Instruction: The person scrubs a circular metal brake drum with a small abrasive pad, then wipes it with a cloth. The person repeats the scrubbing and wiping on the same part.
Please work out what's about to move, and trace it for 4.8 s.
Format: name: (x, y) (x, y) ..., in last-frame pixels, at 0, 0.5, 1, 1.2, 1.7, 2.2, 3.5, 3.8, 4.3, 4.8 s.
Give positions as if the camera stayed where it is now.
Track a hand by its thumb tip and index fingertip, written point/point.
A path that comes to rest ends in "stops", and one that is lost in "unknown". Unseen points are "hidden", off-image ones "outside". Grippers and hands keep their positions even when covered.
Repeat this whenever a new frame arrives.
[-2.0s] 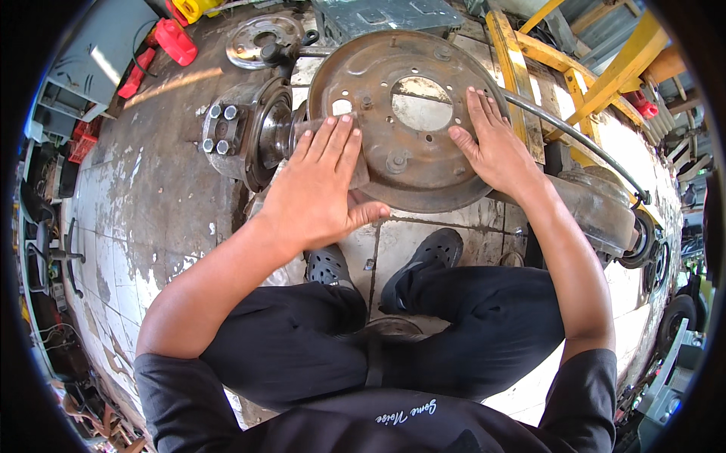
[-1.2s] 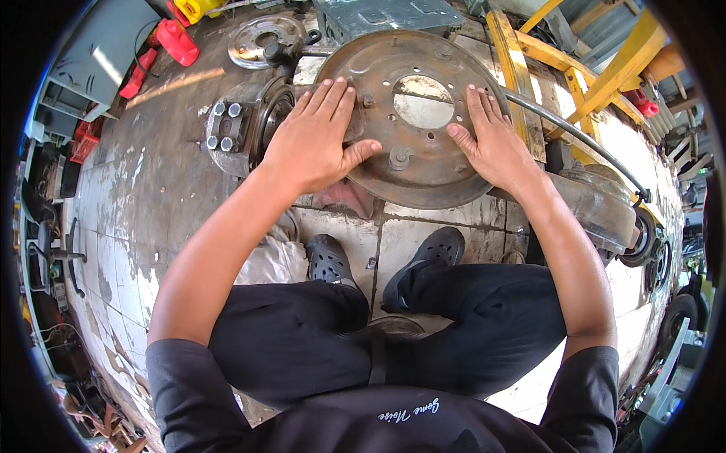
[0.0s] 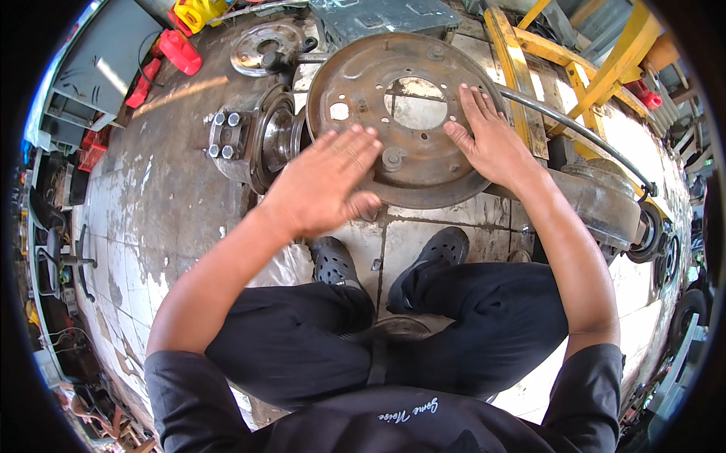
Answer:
reddish-brown abrasive pad: (357, 181) (325, 130) hidden hidden hidden (308, 123) (323, 126) (321, 125) (308, 113) (316, 118)
left hand: (374, 198)/(361, 134) (367, 182)/(350, 122) (352, 126)/(333, 85) (355, 125)/(340, 86) (354, 124)/(341, 87) (347, 138)/(325, 101) (349, 138)/(344, 102) (350, 131)/(338, 95) (351, 125)/(336, 89) (343, 117)/(331, 84)

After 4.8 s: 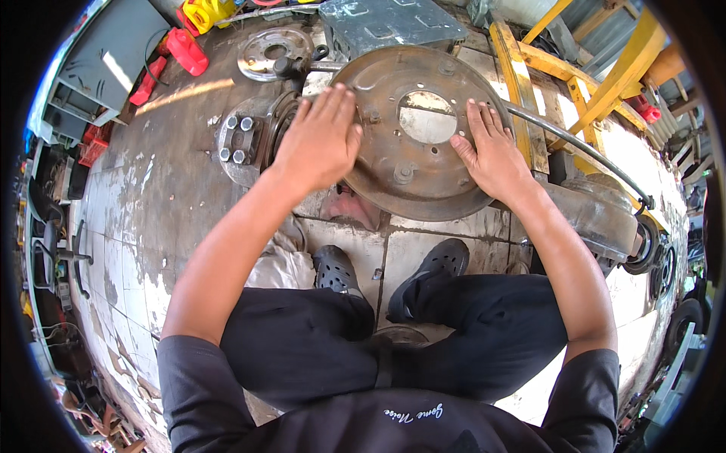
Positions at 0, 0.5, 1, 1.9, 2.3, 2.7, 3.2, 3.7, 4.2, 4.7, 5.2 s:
reddish-brown abrasive pad: (331, 126) (338, 131) (336, 138) (332, 151) (326, 137) (375, 175) (386, 160) (383, 170) (374, 155) (384, 156) (379, 171)
left hand: (358, 127)/(346, 93) (363, 136)/(351, 103) (357, 134)/(345, 100) (368, 179)/(366, 139) (361, 177)/(367, 138) (363, 189)/(372, 151) (385, 190)/(378, 140) (379, 194)/(372, 147) (376, 189)/(372, 145) (385, 184)/(392, 141) (378, 185)/(388, 150)

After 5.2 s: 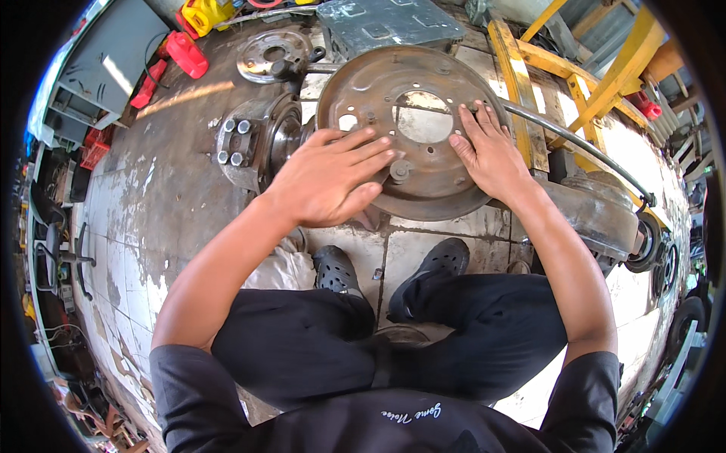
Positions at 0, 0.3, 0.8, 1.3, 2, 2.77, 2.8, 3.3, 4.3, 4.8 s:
reddish-brown abrasive pad: (374, 172) (375, 171) (381, 154) (379, 167) (370, 183) (376, 184) (375, 185) (367, 156) (369, 151) (368, 161)
left hand: (373, 186)/(383, 150) (388, 186)/(394, 145) (385, 194)/(384, 150) (386, 223)/(393, 148) (383, 229)/(396, 147) (389, 229)/(393, 146) (390, 227)/(395, 145) (368, 225)/(378, 146) (360, 205)/(369, 136) (348, 206)/(368, 141)

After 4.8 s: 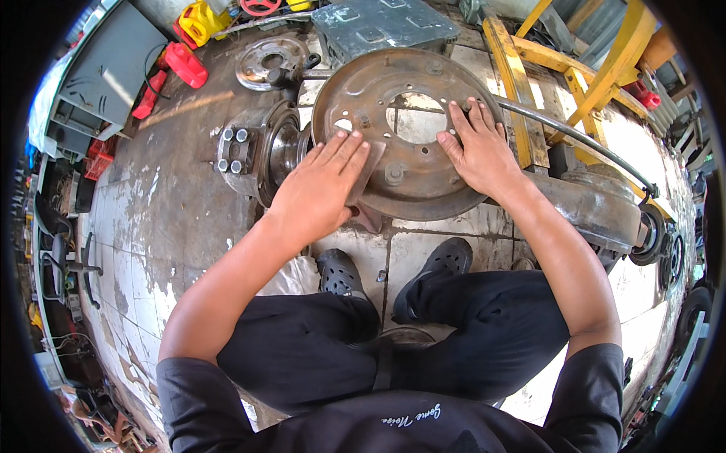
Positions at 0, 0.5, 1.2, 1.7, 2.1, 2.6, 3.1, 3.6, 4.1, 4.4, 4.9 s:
reddish-brown abrasive pad: (365, 164) (372, 160) (345, 145) (353, 171) (359, 154) (404, 137) (406, 133) (406, 124) (385, 121) (389, 125) (383, 112)
left hand: (348, 209)/(364, 144) (347, 209)/(374, 149) (342, 201)/(361, 145) (346, 201)/(366, 145) (349, 160)/(354, 146) (404, 133)/(410, 122) (397, 128)/(408, 111) (396, 118)/(383, 76) (297, 93)/(274, 77) stops

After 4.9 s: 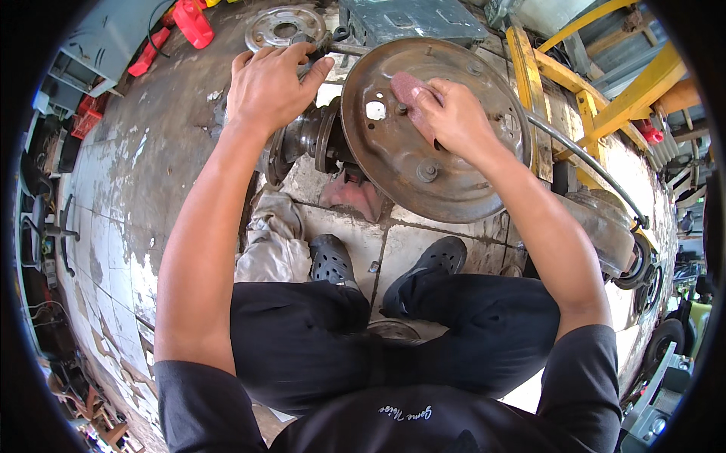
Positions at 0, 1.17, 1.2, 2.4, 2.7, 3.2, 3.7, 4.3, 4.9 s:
reddish-brown abrasive pad: (413, 102) (421, 102) (417, 101) (377, 120) (415, 112) (429, 107) (393, 126) (404, 133) (402, 141)
right hand: (419, 97)/(427, 103) (421, 94)/(422, 94) (420, 93)/(422, 92) (413, 128)/(413, 122) (440, 124)/(441, 119) (449, 113)/(441, 108) (427, 125)/(420, 118) (437, 128)/(430, 118) (428, 138)/(432, 133)

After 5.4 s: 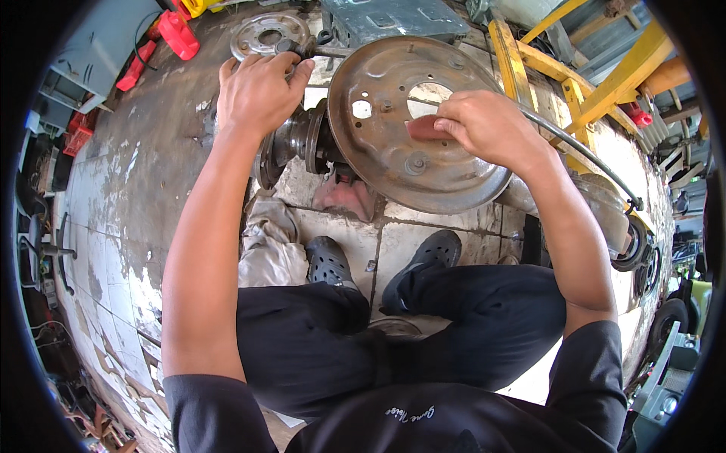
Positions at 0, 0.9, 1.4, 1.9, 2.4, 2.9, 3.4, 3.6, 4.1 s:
reddish-brown abrasive pad: (428, 128) (390, 132) (379, 170) (411, 127) (392, 132) (393, 143) (478, 108) (483, 111) (470, 121)
dirty beige cloth: (271, 246) (271, 246) (271, 246) (271, 246) (271, 246) (271, 246) (271, 246) (271, 235) (252, 203)
left hand: (309, 64)/(291, 60) (312, 62)/(293, 58) (311, 65)/(292, 61) (312, 62)/(293, 58) (311, 65)/(293, 60) (312, 64)/(295, 58) (266, 213)/(260, 206) (295, 266)/(278, 256) (232, 199)/(211, 181)
right hand: (427, 128)/(431, 124) (404, 129)/(407, 119) (398, 152)/(397, 143) (416, 131)/(415, 123) (405, 129)/(407, 121) (418, 133)/(418, 124) (487, 114)/(488, 108) (493, 117)/(493, 112) (482, 126)/(481, 120)

